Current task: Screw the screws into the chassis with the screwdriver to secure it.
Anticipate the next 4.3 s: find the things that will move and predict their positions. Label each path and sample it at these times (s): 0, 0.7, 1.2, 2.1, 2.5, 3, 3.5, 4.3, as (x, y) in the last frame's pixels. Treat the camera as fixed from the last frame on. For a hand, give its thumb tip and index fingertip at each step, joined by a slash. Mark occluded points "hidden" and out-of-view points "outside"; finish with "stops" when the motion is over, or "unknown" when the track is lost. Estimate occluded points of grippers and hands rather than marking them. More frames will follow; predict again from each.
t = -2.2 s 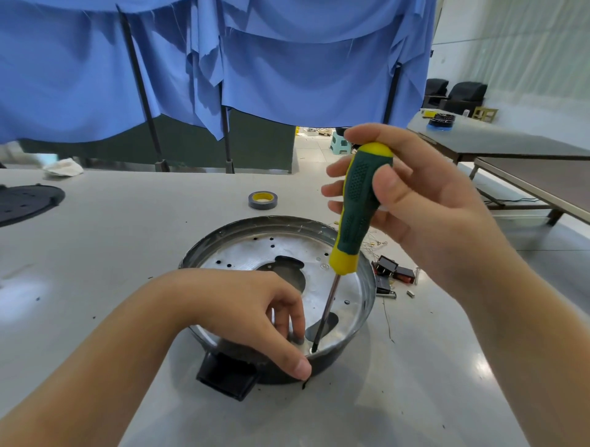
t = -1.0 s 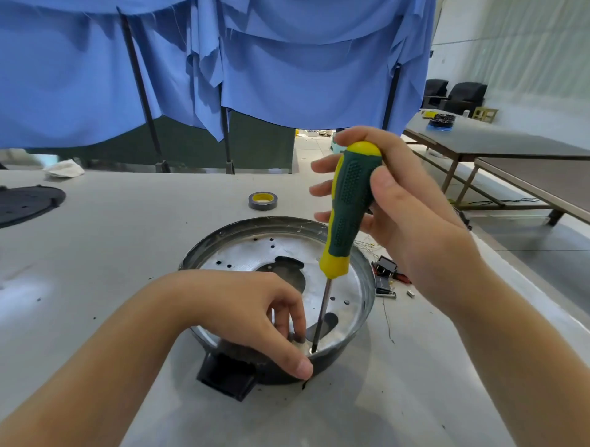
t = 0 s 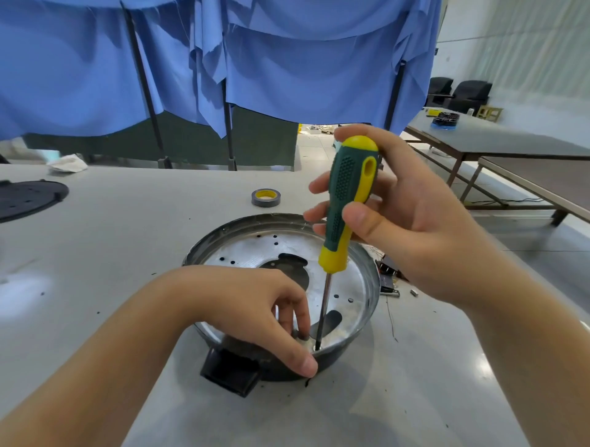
green and yellow screwdriver: (337, 242) (336, 243) (425, 240) (449, 317) stops
round metal chassis with black rim: (282, 293) (282, 293) (287, 292) (293, 290) (293, 291) (292, 291) (293, 291) (302, 303)
silver screw: (316, 350) (316, 349) (410, 403) stops
left hand: (321, 366)/(313, 337) (323, 367)/(314, 337) (344, 364)/(326, 336) (368, 350)/(339, 328) (359, 337)/(337, 328) (248, 231)/(241, 213) (222, 245)/(227, 238) (230, 253)/(235, 245)
right hand: (343, 211)/(331, 139) (322, 208)/(341, 142) (409, 183)/(427, 156) (415, 280)/(436, 271) (393, 290)/(395, 282) (391, 303)/(390, 284) (401, 299)/(399, 290) (391, 238)/(389, 240)

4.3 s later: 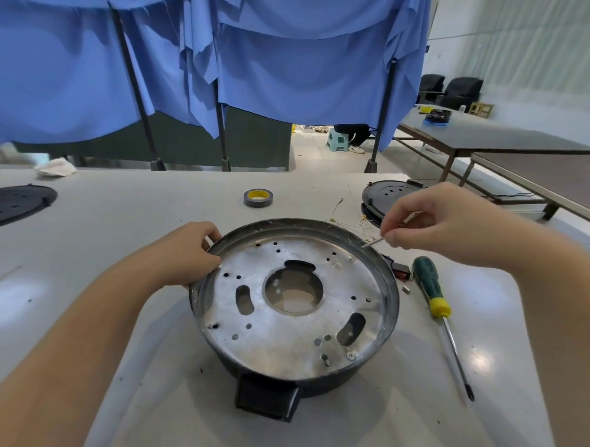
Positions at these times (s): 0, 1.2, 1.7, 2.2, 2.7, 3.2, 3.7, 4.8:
green and yellow screwdriver: (443, 315) (443, 315) (443, 315) (443, 315) (443, 315) (443, 315) (443, 315) (447, 295)
round metal chassis with black rim: (294, 303) (348, 328) (351, 327) stops
long silver screw: (372, 243) (266, 324) (259, 326) (255, 334) stops
left hand: (221, 255)/(226, 246) (266, 243)/(271, 255) (266, 243)/(271, 253) (266, 242)/(270, 251) (267, 243)/(272, 252) (280, 296)/(270, 236) (268, 327)/(272, 325) (265, 320)/(263, 322)
right hand: (381, 236)/(378, 238) (277, 309)/(266, 313) (272, 314)/(260, 313) (282, 313)/(251, 325) (292, 313)/(249, 333) (301, 290)/(279, 292) (392, 239)/(406, 251) (419, 264)/(422, 259)

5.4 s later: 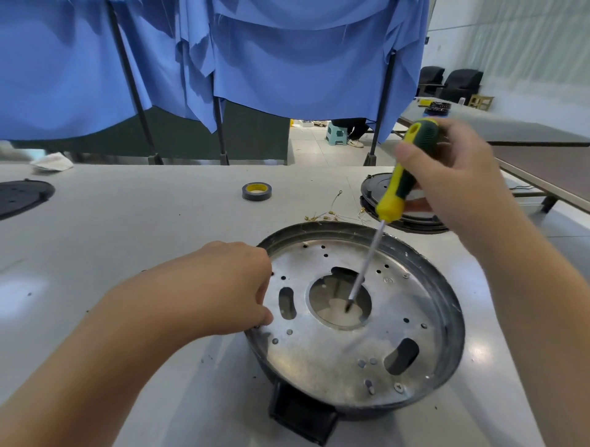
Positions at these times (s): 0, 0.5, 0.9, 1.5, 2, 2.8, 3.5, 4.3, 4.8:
green and yellow screwdriver: (389, 209) (317, 214) (298, 228) (280, 249) (274, 249) (267, 252) (254, 219) (256, 235) (252, 237)
left hand: (277, 307)/(251, 307) (259, 310)/(266, 312) (254, 310)/(255, 315) (275, 313)/(254, 312) (279, 296)/(282, 295) (314, 279)/(312, 236) (289, 207)/(290, 210) (280, 213)/(282, 236) (279, 213)/(285, 234)
right hand: (395, 139)/(407, 126) (335, 167)/(351, 119) (314, 185)/(328, 137) (289, 222)/(298, 172) (289, 221)/(298, 173) (283, 225)/(294, 172) (286, 230)/(287, 208) (252, 319)/(248, 325) (257, 312)/(248, 321)

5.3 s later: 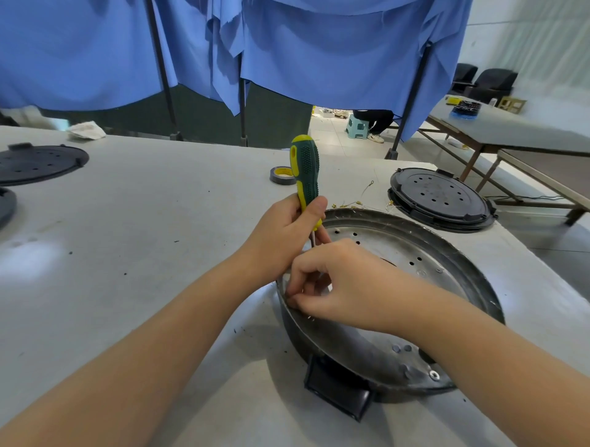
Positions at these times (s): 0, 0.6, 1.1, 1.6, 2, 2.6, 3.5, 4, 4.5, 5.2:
green and yellow screwdriver: (312, 215) (312, 214) (309, 186) (315, 191) (311, 190) (300, 190) (297, 189) (306, 189) stops
left hand: (322, 195)/(325, 217) (323, 197)/(326, 219) (320, 165)/(327, 189) (339, 167)/(341, 192) (332, 165)/(332, 190) (315, 178)/(318, 199) (351, 153)/(316, 128) (344, 165)/(319, 111) (373, 151)/(331, 113) (378, 153)/(341, 105)
right hand: (295, 295)/(289, 301) (297, 279)/(301, 293) (315, 246)/(320, 239) (296, 261)/(291, 264) (297, 260)/(293, 265) (294, 263)/(289, 265) (290, 265)/(298, 270) (289, 265)/(306, 271) (284, 270)/(310, 273) (283, 272)/(307, 275)

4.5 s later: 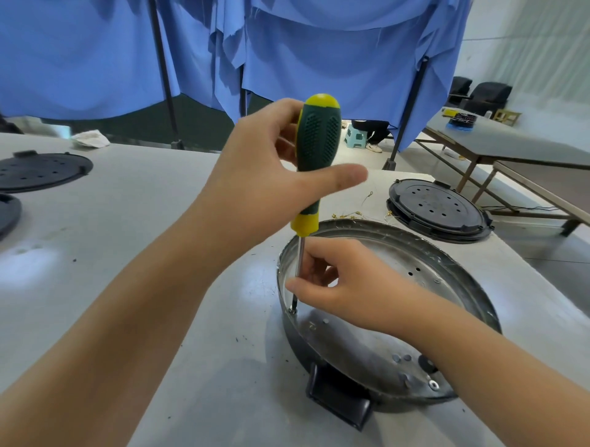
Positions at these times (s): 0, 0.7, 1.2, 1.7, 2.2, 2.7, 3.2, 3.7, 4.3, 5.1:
left hand: (374, 168)/(334, 130) (379, 169)/(343, 123) (334, 168)/(336, 96) (337, 168)/(359, 113) (374, 166)/(345, 116) (312, 149)/(339, 99) (366, 155)/(359, 124) (375, 150)/(333, 109) (395, 111)/(352, 108) (360, 69)/(332, 125)
right hand: (286, 279)/(312, 282) (286, 281)/(309, 284) (280, 284)/(293, 277) (316, 186)/(295, 164) (294, 199)/(307, 170) (310, 199)/(286, 173) (284, 216)/(312, 180) (307, 203)/(289, 186) (279, 221)/(299, 203) (286, 237)/(283, 220)

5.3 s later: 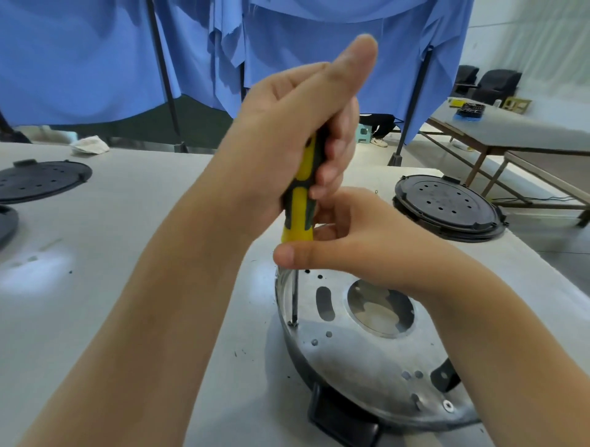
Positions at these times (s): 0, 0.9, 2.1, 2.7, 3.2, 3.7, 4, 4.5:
green and yellow screwdriver: (301, 208) (298, 209) (299, 212) (303, 212) (302, 213) (306, 213) (303, 211) (321, 216)
left hand: (361, 52)/(337, 138) (344, 92)/(319, 142) (317, 56)/(335, 124) (351, 110)/(328, 135) (345, 100)/(293, 124) (355, 111)/(322, 144) (371, 101)/(315, 88) (358, 137)/(364, 111)
right hand: (272, 262)/(287, 237) (278, 251)/(273, 254) (296, 236)/(280, 227) (298, 221)/(276, 214) (287, 228)/(287, 213) (308, 216)/(285, 198) (282, 234)/(302, 208) (280, 215)/(285, 203)

